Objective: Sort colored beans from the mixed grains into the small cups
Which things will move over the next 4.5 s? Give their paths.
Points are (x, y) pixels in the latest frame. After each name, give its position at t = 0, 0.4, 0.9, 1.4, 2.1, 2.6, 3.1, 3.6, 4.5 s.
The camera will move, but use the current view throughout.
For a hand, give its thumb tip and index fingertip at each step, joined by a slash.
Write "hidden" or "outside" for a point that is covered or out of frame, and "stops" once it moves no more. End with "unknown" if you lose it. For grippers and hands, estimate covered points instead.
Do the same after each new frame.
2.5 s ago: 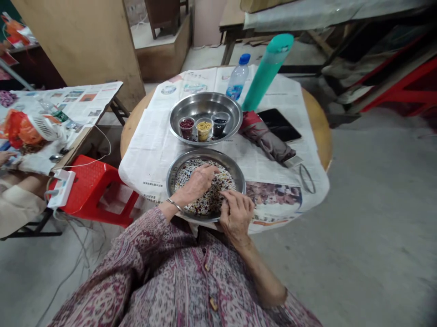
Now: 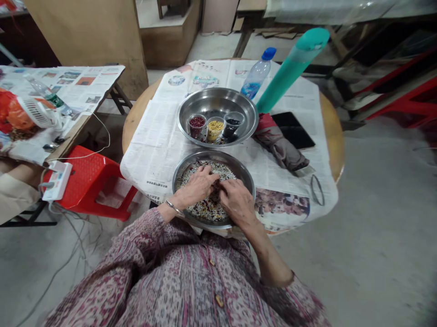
left hand: (211, 187)/(217, 182) (216, 217)/(218, 212) (201, 177)/(208, 179) (211, 202)/(214, 202) (213, 195)/(218, 193) (220, 184)/(223, 184) (194, 192)/(201, 195) (193, 192)/(200, 190) (194, 192)/(200, 191)
right hand: (222, 191)/(216, 187) (232, 197)/(222, 192) (235, 196)/(225, 189) (235, 196)/(226, 188) (237, 196)/(229, 187) (242, 196)/(236, 185) (218, 202)/(219, 191) (199, 190)/(194, 187) (202, 190)/(204, 181)

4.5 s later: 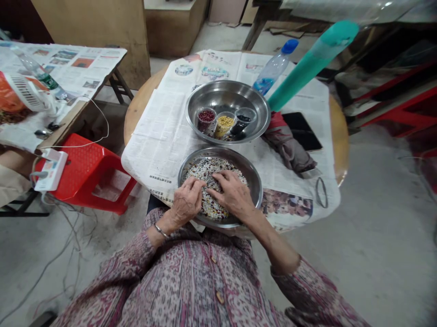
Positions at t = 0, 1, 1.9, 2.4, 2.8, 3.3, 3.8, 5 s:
left hand: (201, 189)/(206, 187) (210, 194)/(208, 188) (206, 193)/(206, 192) (205, 194)/(204, 195) (206, 195)/(204, 196) (206, 195)/(205, 196) (205, 194)/(205, 194) (195, 186)/(205, 181)
right hand: (208, 187)/(209, 178) (219, 191)/(218, 184) (215, 177)/(210, 178) (209, 119)/(206, 121) (205, 119)/(201, 119) (205, 115)/(201, 117) (215, 171)/(212, 172) (224, 179)/(216, 177)

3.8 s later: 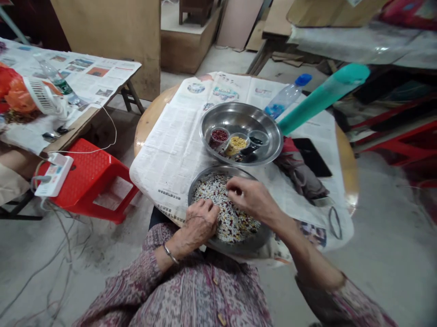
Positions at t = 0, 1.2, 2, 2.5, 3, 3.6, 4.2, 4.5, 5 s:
left hand: (216, 214)/(216, 214) (208, 206)/(220, 202) (229, 192)/(235, 188) (230, 204)/(230, 199) (235, 217)/(239, 219) (239, 211)/(251, 200) (219, 229)/(222, 231) (232, 212)/(236, 214) (226, 208)/(232, 205)
right hand: (229, 191)/(226, 192) (237, 200)/(229, 196) (250, 203)/(240, 192) (254, 217)/(245, 206) (260, 221)/(251, 207) (263, 221)/(255, 206) stops

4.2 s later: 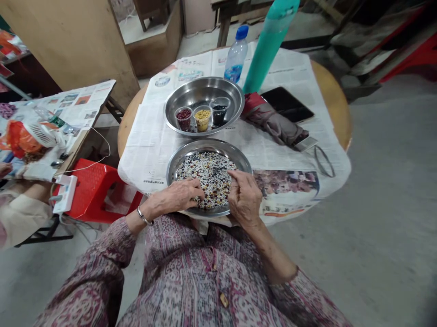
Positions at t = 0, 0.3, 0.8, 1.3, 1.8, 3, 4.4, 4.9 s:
left hand: (198, 201)/(202, 203) (209, 184)/(216, 185) (204, 182)/(210, 178) (218, 177)/(224, 175) (195, 200)/(198, 188) (202, 201)/(207, 190) (192, 183)/(196, 181) (187, 181)/(192, 179)
right hand: (234, 181)/(225, 172) (235, 182)/(225, 173) (234, 181)/(225, 172) (236, 180)/(227, 170) (234, 180)/(226, 172) (220, 197)/(220, 189) (222, 181)/(211, 182) (196, 180)/(188, 179)

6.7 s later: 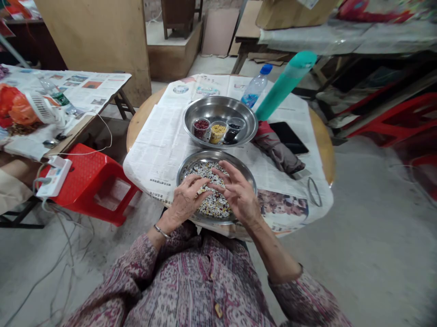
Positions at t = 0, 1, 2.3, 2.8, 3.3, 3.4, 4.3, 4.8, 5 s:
left hand: (211, 192)/(211, 181) (207, 193)/(207, 195) (203, 190)/(208, 186) (196, 187)/(202, 180) (196, 188)/(205, 183) (196, 188)/(205, 183) (199, 189)/(206, 188) (197, 189)/(204, 184) (197, 189)/(205, 184)
right hand: (225, 185)/(221, 159) (219, 128)/(218, 127) (214, 192)/(209, 194) (198, 197)/(193, 191) (210, 186)/(207, 180) (212, 188)/(205, 187) (214, 177)/(215, 171) (203, 176)/(195, 176) (202, 170)/(200, 168)

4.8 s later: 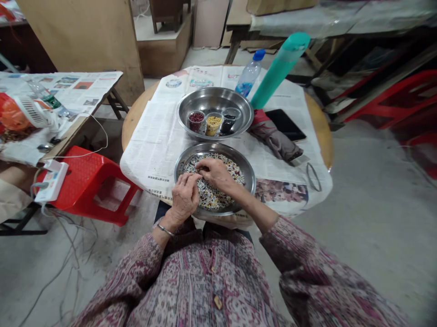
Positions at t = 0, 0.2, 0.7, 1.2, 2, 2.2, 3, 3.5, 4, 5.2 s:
black bean: hidden hidden hidden hidden (233, 112) (227, 113) (224, 114) hidden hidden hidden
left hand: (194, 183)/(202, 178) (195, 183)/(203, 178) (197, 183)/(203, 182) (201, 187)/(204, 182) (196, 186)/(202, 187) (198, 186)/(203, 187) (198, 186)/(203, 187) (198, 185)/(204, 185) (195, 184)/(205, 183) (205, 199)/(208, 191)
right hand: (200, 170)/(193, 171) (200, 164)/(197, 162) (204, 197)/(196, 195) (214, 185)/(208, 180) (235, 112)/(232, 112) (231, 114)/(226, 114) (228, 111)/(225, 113) (214, 197)/(211, 201) (218, 181)/(218, 175) (227, 186)/(221, 183)

